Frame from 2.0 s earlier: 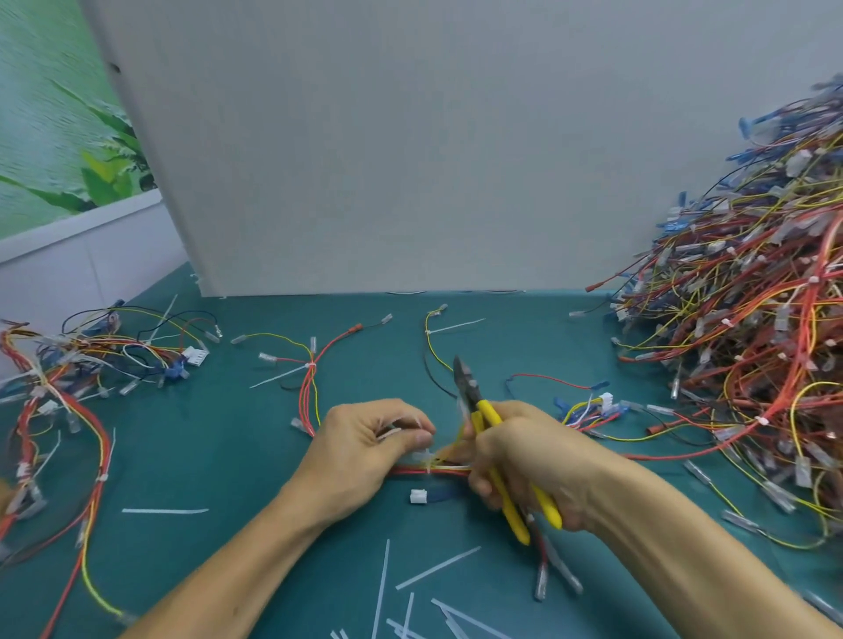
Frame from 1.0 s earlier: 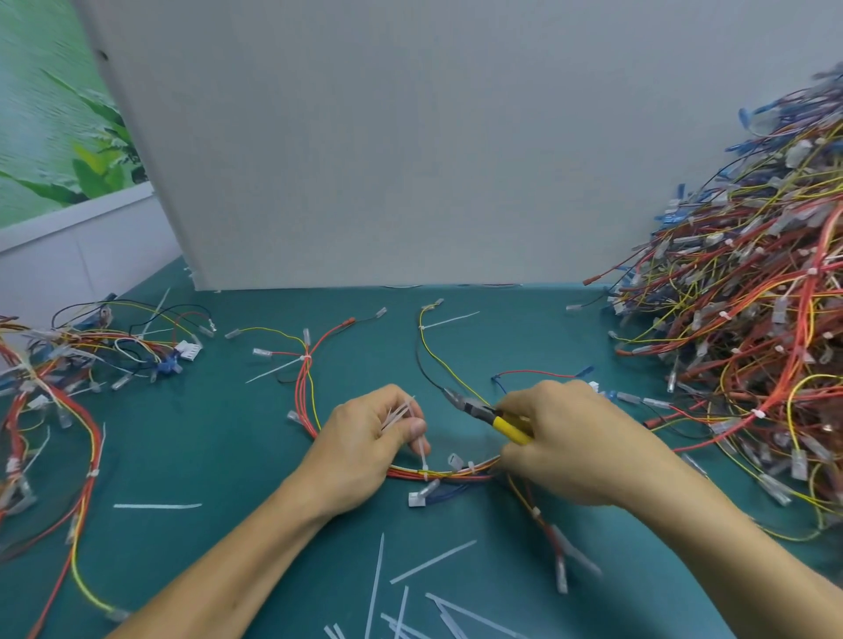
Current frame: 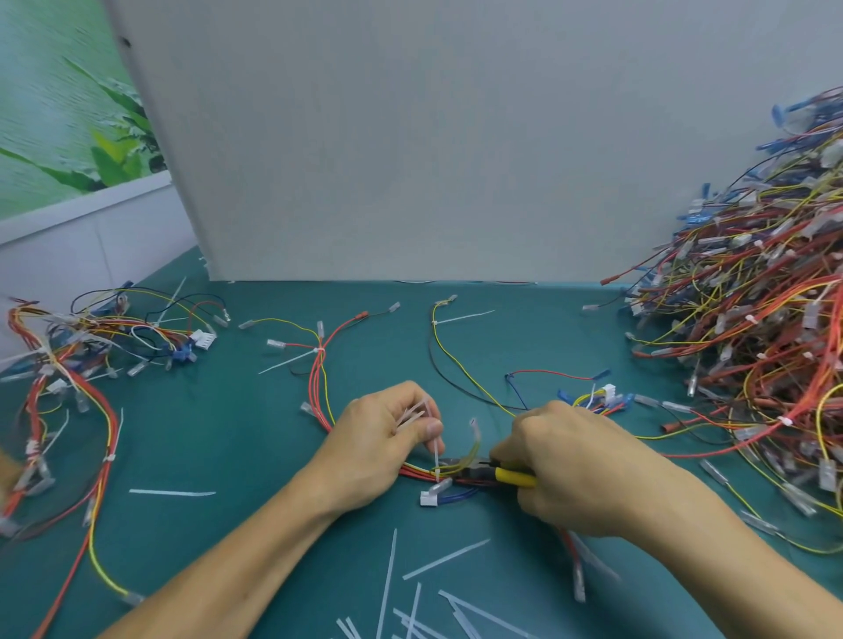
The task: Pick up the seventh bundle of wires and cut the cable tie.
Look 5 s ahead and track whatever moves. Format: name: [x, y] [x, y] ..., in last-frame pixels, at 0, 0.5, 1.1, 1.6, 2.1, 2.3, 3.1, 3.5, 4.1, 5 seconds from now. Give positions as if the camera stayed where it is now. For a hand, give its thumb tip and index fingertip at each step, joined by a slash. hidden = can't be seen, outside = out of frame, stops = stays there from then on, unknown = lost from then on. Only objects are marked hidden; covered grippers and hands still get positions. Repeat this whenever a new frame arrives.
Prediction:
yellow-handled cutting pliers: [508, 477] [510, 478] [507, 476] [512, 479] [608, 395] [559, 373] [479, 433] [490, 422] [518, 410] [530, 497]
red and yellow wire bundle: [439, 476] [437, 475] [437, 476] [439, 481] [519, 497] [520, 497] [585, 475] [592, 476] [542, 490] [513, 505]
bunch of white cable tie tails: [410, 416] [411, 415] [412, 416] [397, 394] [349, 389] [369, 428] [409, 479] [422, 488] [417, 447] [411, 440]
left hand: [434, 422]/[435, 430] [434, 420]/[438, 428] [437, 423]/[438, 430] [424, 397]/[425, 403] [401, 406]/[389, 406] [384, 460]/[406, 449] [409, 484]/[440, 481] [448, 475]/[439, 475] [450, 467]/[447, 470] [447, 459]/[437, 473]
right hand: [524, 471]/[542, 470] [534, 481]/[548, 469] [526, 466]/[531, 465] [540, 462]/[544, 464] [583, 424]/[606, 374] [527, 385]/[556, 368] [463, 440]/[481, 433] [468, 435]/[485, 428] [511, 444]/[524, 420] [553, 491]/[571, 476]

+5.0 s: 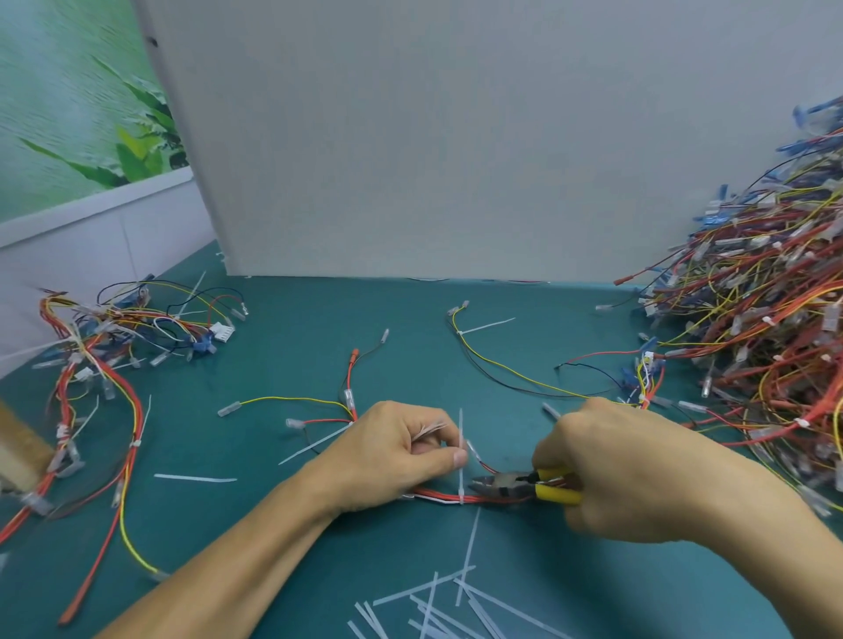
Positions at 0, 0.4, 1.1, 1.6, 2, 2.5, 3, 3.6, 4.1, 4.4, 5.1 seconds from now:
yellow-handled cutting pliers: [544, 490] [531, 494] [531, 495] [519, 454] [386, 415] [468, 416] [485, 415] [530, 452] [497, 487] [488, 485] [479, 497]
red and yellow wire bundle: [527, 498] [513, 502] [510, 503] [503, 500] [559, 484] [593, 549] [624, 560] [632, 560] [620, 573] [618, 575] [576, 590]
bunch of white cable tie tails: [427, 432] [427, 432] [430, 432] [336, 339] [285, 330] [335, 347] [407, 442] [408, 418] [398, 421] stops
left hand: [462, 452]/[452, 465] [461, 453]/[451, 465] [463, 453]/[454, 465] [355, 334]/[346, 347] [302, 326]/[296, 340] [362, 346]/[370, 360] [448, 440]/[451, 427] [443, 438]/[432, 450] [436, 438]/[423, 454] [435, 441]/[422, 454] [429, 437]/[411, 450]
right hand: [567, 486]/[585, 471] [551, 489]/[573, 480] [549, 490]/[574, 482] [493, 476]/[519, 454] [350, 449]/[394, 424] [439, 456]/[442, 440] [468, 464]/[464, 447] [541, 477]/[531, 460] [515, 498]/[527, 476] [507, 497]/[520, 479] [497, 496]/[499, 488]

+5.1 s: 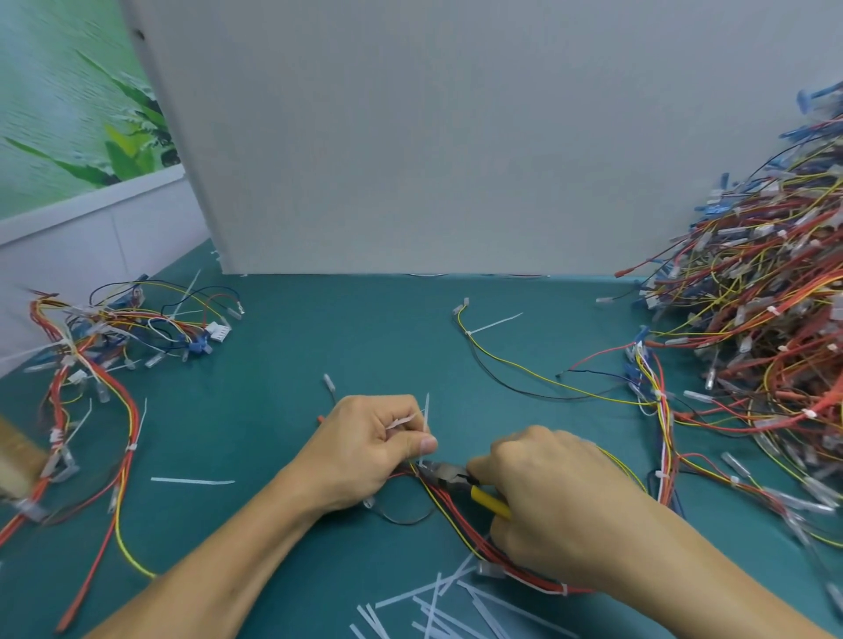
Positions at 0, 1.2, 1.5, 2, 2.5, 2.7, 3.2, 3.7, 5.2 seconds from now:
yellow-handled cutting pliers: [482, 495] [483, 480] [493, 479] [496, 480] [490, 343] [478, 344] [472, 496] [477, 502] [416, 424]
red and yellow wire bundle: [582, 589] [607, 579] [615, 573] [622, 571] [631, 565] [631, 566] [595, 595] [609, 583] [572, 604]
bunch of white cable tie tails: [399, 423] [391, 409] [388, 400] [379, 394] [342, 367] [329, 352] [398, 394] [375, 396] [370, 428]
left hand: [430, 436]/[412, 449] [430, 424]/[412, 439] [428, 420]/[410, 434] [422, 408]/[403, 423] [367, 361]/[387, 358] [358, 360]/[375, 350] [421, 397]/[394, 409] [407, 411]/[396, 428] [387, 449]/[390, 438]
right hand: [500, 494]/[502, 486] [499, 480]/[511, 475] [509, 483]/[516, 471] [517, 487]/[526, 477] [493, 351]/[502, 337] [485, 351]/[488, 339] [486, 489]/[450, 458] [489, 496]/[474, 494] [394, 432]/[405, 411]

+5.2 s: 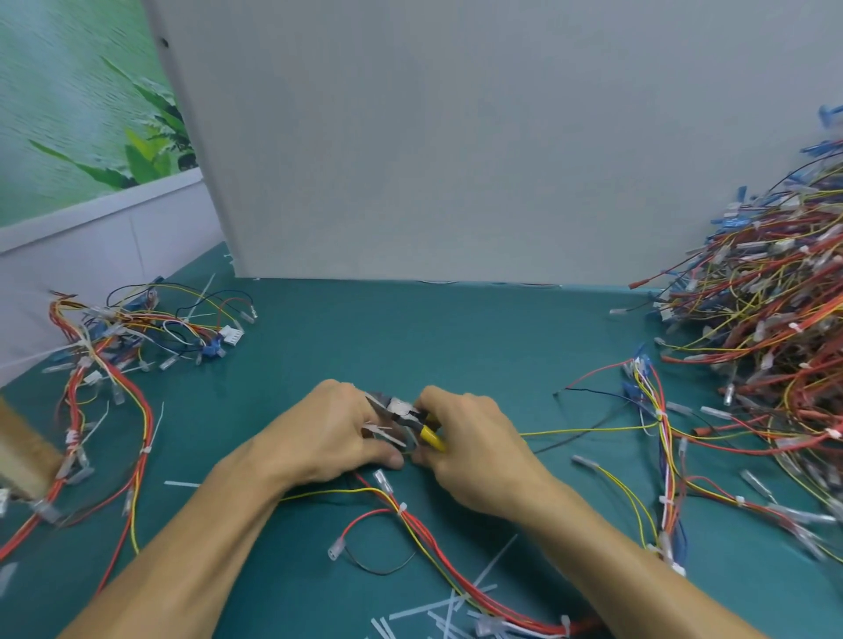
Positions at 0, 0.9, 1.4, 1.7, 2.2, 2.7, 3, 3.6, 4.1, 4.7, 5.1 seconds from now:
yellow-handled cutting pliers: [429, 433] [570, 389] [553, 369] [551, 387] [550, 424] [529, 457] [516, 465] [497, 469] [507, 471] [513, 453] [549, 377]
red and yellow wire bundle: [590, 623] [639, 576] [643, 583] [649, 576] [634, 584] [637, 590] [635, 591] [627, 619] [634, 608] [638, 595] [647, 576]
bunch of white cable tie tails: [383, 436] [438, 415] [422, 463] [411, 436] [383, 425] [430, 421] [428, 424] [436, 421] [435, 420] [417, 352] [466, 625]
left hand: [401, 457]/[403, 446] [470, 444]/[466, 405] [459, 497]/[460, 467] [451, 462]/[438, 425] [421, 448]/[405, 422] [465, 437]/[466, 445] [466, 434]/[460, 446] [456, 428]/[447, 443] [456, 429]/[444, 444] [432, 360]/[403, 396] [479, 622]/[475, 590]
right hand: [408, 440]/[419, 419] [564, 403]/[572, 398] [527, 367]/[530, 361] [547, 395]/[544, 398] [541, 428]/[546, 399] [540, 448]/[537, 444] [522, 453]/[512, 446] [522, 459]/[513, 466] [526, 459]/[513, 453] [515, 447]/[506, 443] [548, 370]/[553, 368]

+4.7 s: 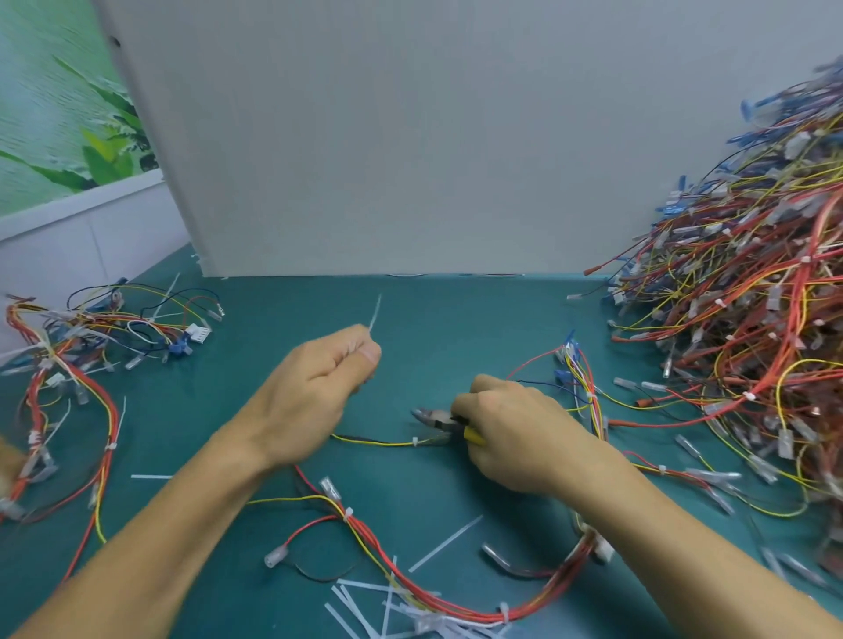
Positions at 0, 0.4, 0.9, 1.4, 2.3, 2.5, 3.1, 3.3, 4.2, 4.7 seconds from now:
yellow-handled cutting pliers: [469, 431] [500, 358] [609, 372] [625, 326] [541, 365] [569, 344] [517, 350] [535, 342] [616, 321] [576, 312]
red and yellow wire bundle: [580, 551] [586, 533] [593, 526] [569, 454] [510, 432] [497, 394] [466, 409] [473, 400] [520, 345] [492, 376]
bunch of white cable tie tails: [366, 336] [414, 582] [414, 618] [414, 618] hidden hidden hidden hidden hidden hidden
left hand: [379, 342]/[356, 378] [425, 578]/[424, 551] [401, 485]/[312, 522] [398, 435]/[324, 467] [352, 403]/[337, 409] [347, 352]/[349, 353] [335, 344]/[328, 328] [337, 342]/[331, 325] [353, 358]/[350, 350] [345, 336]/[333, 337]
right hand: [470, 424]/[462, 422] [499, 352]/[504, 349] [596, 396]/[617, 374] [593, 332]/[606, 335] [542, 377]/[549, 368] [519, 336]/[543, 329] [473, 360]/[473, 330] [490, 351]/[492, 317] [567, 296]/[587, 263] [526, 318]/[526, 280]

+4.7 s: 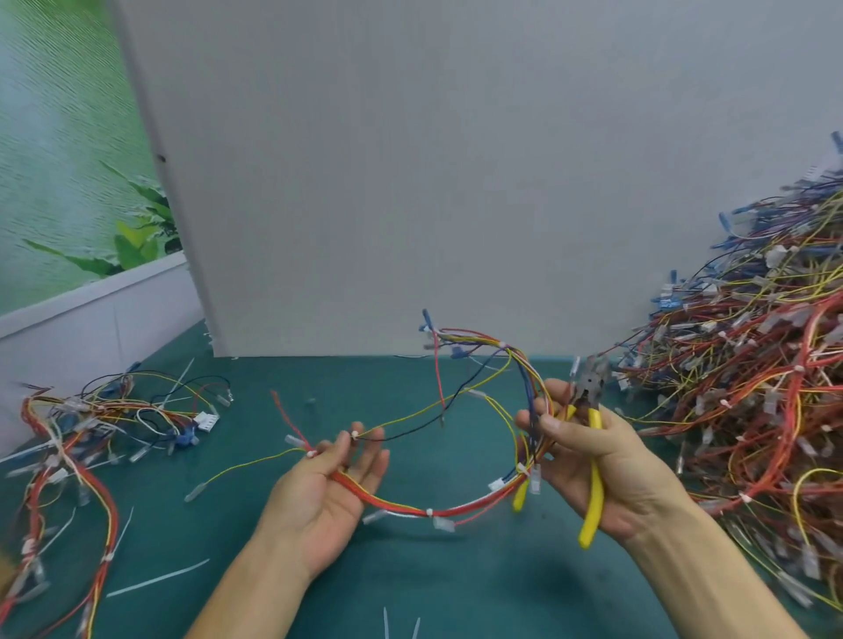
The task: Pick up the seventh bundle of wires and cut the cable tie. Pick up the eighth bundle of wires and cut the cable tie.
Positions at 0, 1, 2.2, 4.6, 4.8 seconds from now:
yellow-handled cutting pliers: [587, 422] [608, 429] [563, 466] hidden outside
red and yellow wire bundle: [507, 487] [546, 517] [534, 528] hidden outside
left hand: [356, 435]/[345, 436] [365, 455]/[358, 451] [330, 473]/[354, 462] unknown
right hand: [538, 426]/[536, 385] [591, 436]/[608, 440] [561, 476]/[571, 466] unknown

